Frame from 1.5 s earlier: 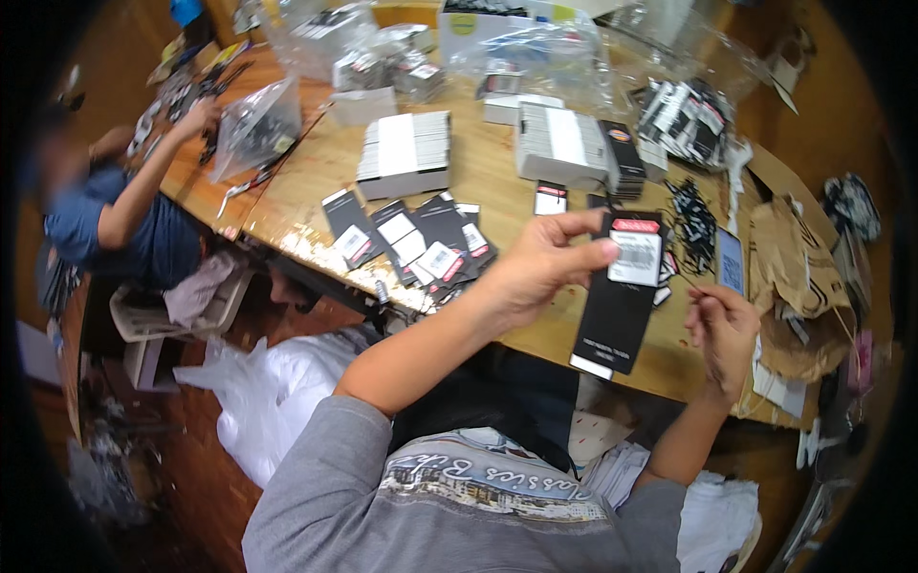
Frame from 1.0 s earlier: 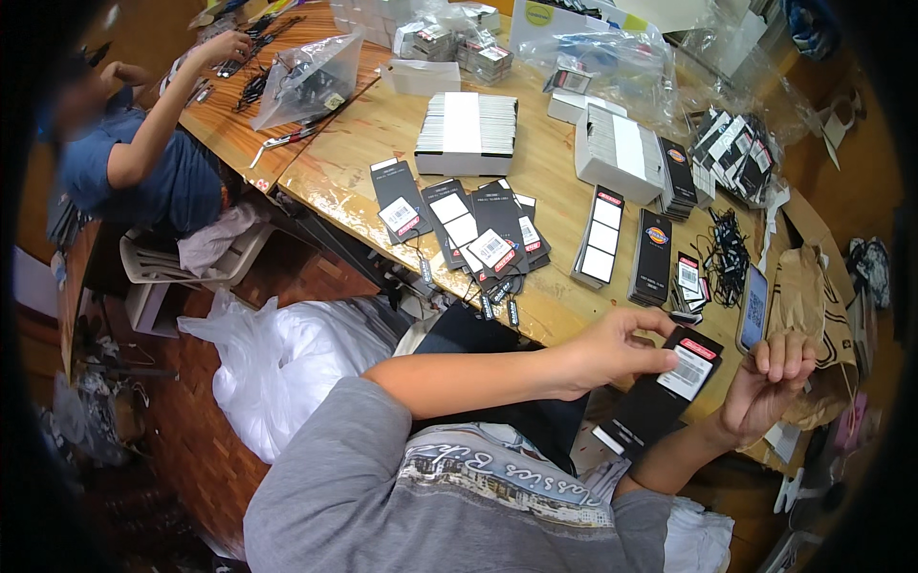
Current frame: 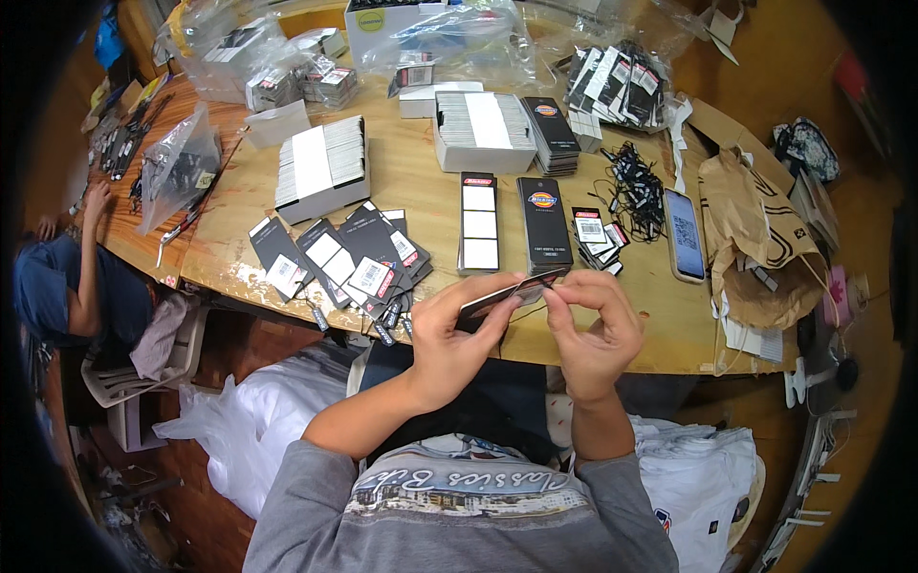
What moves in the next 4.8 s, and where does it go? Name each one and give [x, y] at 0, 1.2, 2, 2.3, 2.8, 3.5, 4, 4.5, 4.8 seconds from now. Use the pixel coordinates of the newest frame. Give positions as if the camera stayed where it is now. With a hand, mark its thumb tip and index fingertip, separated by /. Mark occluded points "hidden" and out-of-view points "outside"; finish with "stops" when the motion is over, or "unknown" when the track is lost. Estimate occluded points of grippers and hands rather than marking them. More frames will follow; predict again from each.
bunch of black hang tags: [509, 294] [518, 310] [543, 308] [526, 315] [541, 317] [515, 339] [467, 319] [485, 339] [489, 297]
black tag string with seal: [528, 311] [539, 343] [535, 343] [523, 346] [518, 346] [534, 346] [532, 313] [517, 305] [524, 298]
left hand: [512, 304]/[509, 273] [505, 318]/[513, 287] [513, 329]/[549, 291] [498, 313]/[520, 292] [495, 325]/[545, 297] [523, 295]/[518, 296] [465, 295]/[457, 291] [441, 253]/[412, 242] [462, 260]/[442, 236]
right hand: [544, 297]/[562, 289] [540, 321]/[568, 316] [557, 310]/[575, 305] [530, 323]/[557, 322] [535, 317]/[561, 318] [527, 317]/[541, 299] [558, 325]/[555, 294] [546, 315]/[537, 304] [561, 301]/[546, 285]

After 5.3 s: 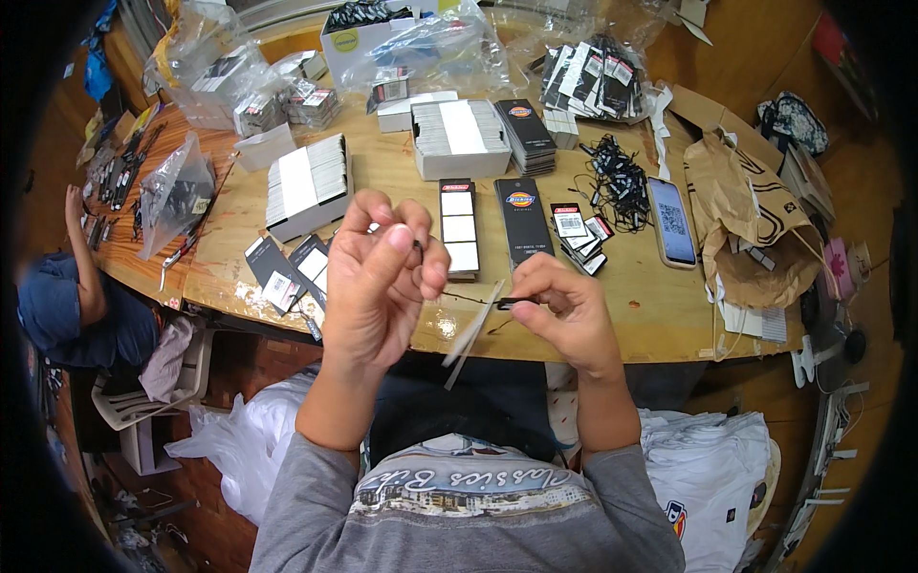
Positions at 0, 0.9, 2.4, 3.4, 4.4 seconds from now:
bunch of black hang tags: [472, 334] [460, 260] [467, 304] [259, 299] [247, 269]
black tag string with seal: [485, 302] [503, 268] [533, 298] hidden hidden
left hand: [402, 232]/[384, 215] [407, 239]/[396, 239] [520, 304]/[516, 264] [249, 327]/[250, 315] [458, 243]/[443, 177]
right hand: [512, 313]/[514, 302] [560, 283]/[556, 283] [547, 304]/[553, 292] [397, 387]/[379, 380] [533, 224]/[524, 177]

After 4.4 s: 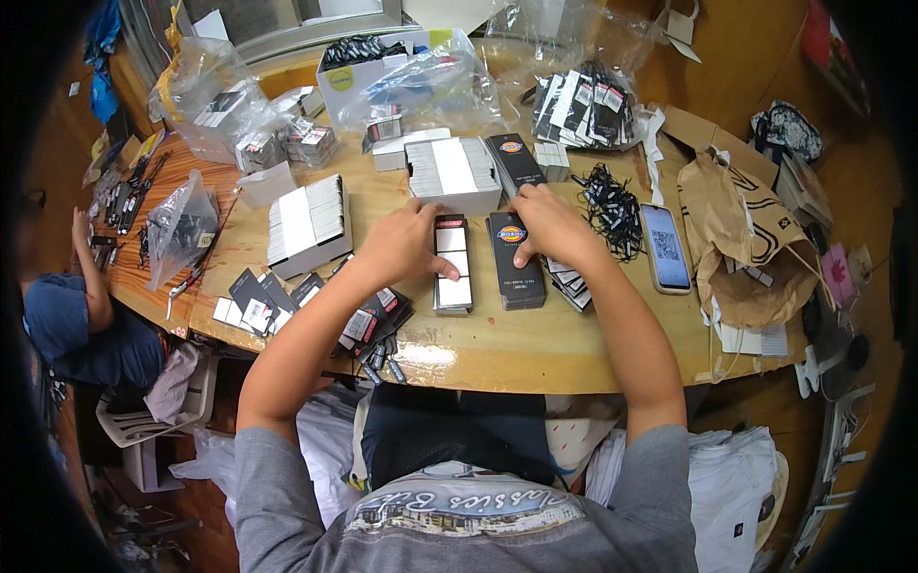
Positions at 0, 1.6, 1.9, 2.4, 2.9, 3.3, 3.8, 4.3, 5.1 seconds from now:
bunch of black hang tags: hidden [528, 229] [518, 240] [530, 227] [500, 277] [470, 277] [459, 257] [480, 266] [476, 255]
black tag string with seal: hidden hidden [588, 217] [580, 179] [611, 185] [602, 228] [484, 317] [501, 321] [515, 309]
left hand: [453, 280]/[437, 215] [528, 199]/[521, 193] [514, 200]/[513, 196] [531, 191]/[527, 179] [500, 243]/[500, 230] [455, 234]/[463, 225] [468, 257]/[460, 233] [475, 274]/[491, 246] [462, 272]/[474, 234]
right hand: [526, 259]/[516, 212] [592, 216]/[593, 208] [590, 225]/[591, 213] [603, 192]/[598, 185] [687, 174]/[672, 173] [628, 214]/[607, 189] [510, 252]/[513, 251] [510, 266]/[515, 267] [520, 255]/[524, 256]

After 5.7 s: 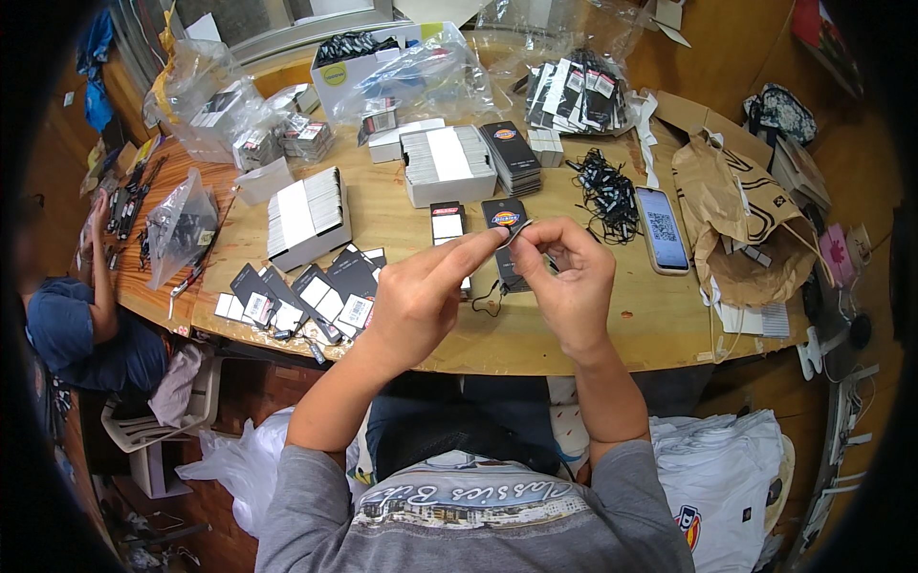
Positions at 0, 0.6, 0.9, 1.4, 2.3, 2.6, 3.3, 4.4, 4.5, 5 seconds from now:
bunch of black hang tags: [505, 239] [480, 256] [491, 264] [466, 279] [452, 330] [458, 319] [462, 319] [249, 298] stops
black tag string with seal: [499, 289] [494, 297] [510, 311] [450, 254] [506, 275] [521, 279] [515, 300] [278, 336] [278, 336] hidden
left hand: [452, 270]/[496, 229] [463, 260]/[476, 238] [473, 269]/[488, 256] [403, 211]/[401, 216] [487, 282]/[493, 237] [493, 284]/[494, 230] [506, 316]/[495, 188] [245, 329]/[250, 313] [264, 309]/[268, 291] [449, 254]/[435, 200]
right hand: [513, 243]/[522, 242] [502, 258]/[515, 257] [505, 263]/[513, 258] [491, 287]/[486, 270] [524, 285]/[525, 259] [519, 289]/[525, 241] [512, 305]/[513, 255] [429, 323]/[413, 309] [499, 249]/[492, 230] [519, 240]/[509, 195]

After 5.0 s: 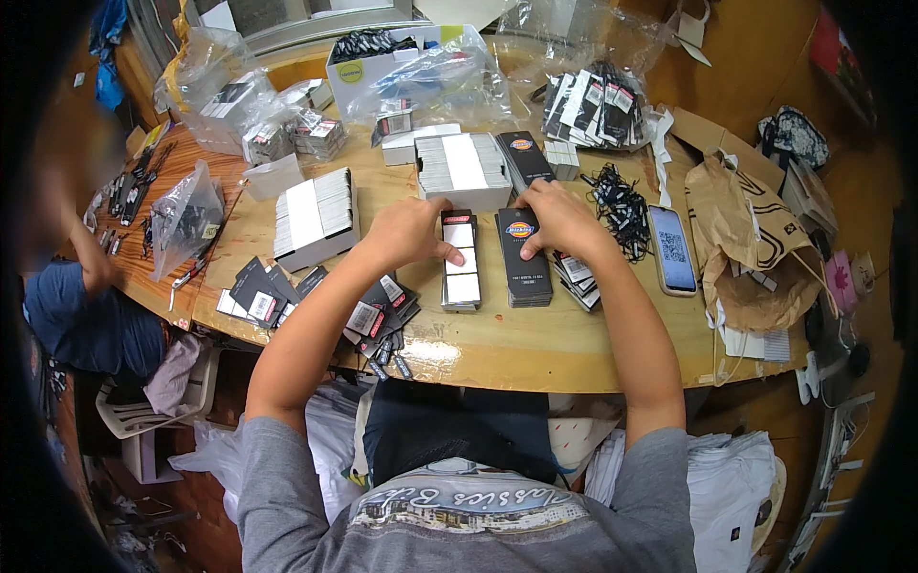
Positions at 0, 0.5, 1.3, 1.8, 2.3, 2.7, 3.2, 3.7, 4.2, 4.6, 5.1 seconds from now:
bunch of black hang tags: hidden [505, 232] [539, 239] [510, 214] [510, 226] [570, 253] [569, 247] [558, 259] [478, 235] [459, 210] [468, 213]
black tag string with seal: hidden hidden hidden hidden [622, 220] [616, 168] [603, 167] [588, 179] [603, 203] [502, 264] [506, 264]
left hand: [459, 264]/[447, 208] [480, 205]/[470, 177] [545, 205]/[541, 202] [520, 180]/[516, 174] [513, 191]/[515, 185] [581, 219]/[580, 210] [583, 213]/[584, 207] [572, 228]/[571, 221] [472, 206]/[475, 194] [471, 213]/[458, 183] [481, 217]/[474, 188]
right hand: [530, 253]/[523, 207] [536, 187]/[534, 176] [589, 216]/[602, 204] [618, 215]/[612, 210] [624, 223]/[625, 214] [618, 169]/[612, 154] [608, 143]/[604, 142] [612, 138]/[591, 133] [620, 145]/[607, 138] [513, 207]/[515, 206] [512, 203]/[519, 208]

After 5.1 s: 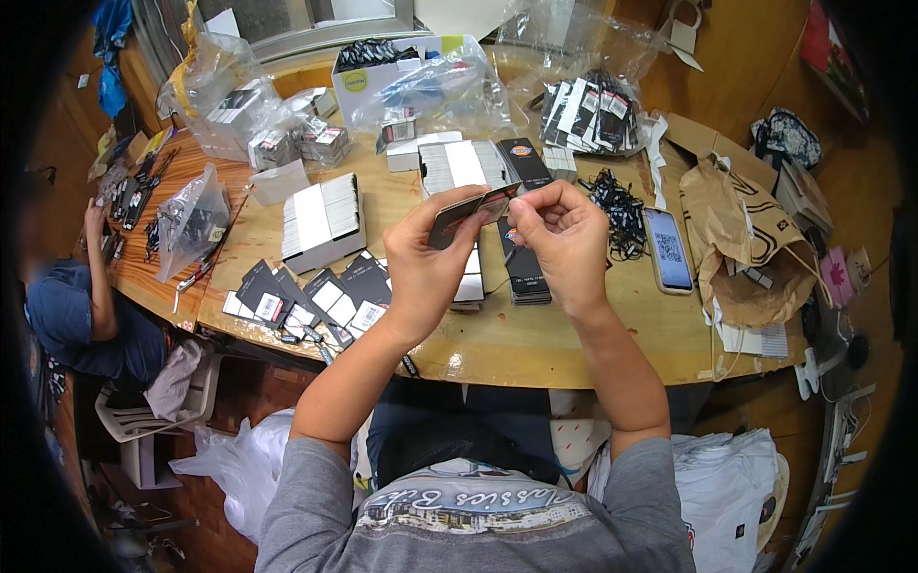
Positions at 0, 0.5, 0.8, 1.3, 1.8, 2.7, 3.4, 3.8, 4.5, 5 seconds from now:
bunch of black hang tags: [473, 213] [494, 216] [490, 233] [506, 221] [505, 228] [490, 264] [415, 288] [496, 285] [482, 325] [478, 307]
black tag string with seal: [509, 261] [515, 271] [530, 271] [518, 286] [519, 283] [519, 293] [480, 249] [508, 258] [528, 264] [530, 265]
left hand: [485, 217]/[478, 190] [486, 226]/[494, 198] [486, 243]/[495, 202] [485, 237]/[497, 206] [480, 228]/[492, 204] [487, 230]/[496, 221] [416, 200]/[417, 200] [435, 213]/[444, 206] [514, 259]/[507, 219] [519, 265]/[516, 226]
right hand: [514, 204]/[520, 208] [514, 207]/[519, 211] [531, 209]/[536, 209] [523, 225]/[534, 224] [522, 234]/[535, 232] [511, 242]/[529, 240] [507, 263]/[501, 248] [544, 255]/[534, 247] [546, 258]/[539, 246] [545, 262]/[540, 253]

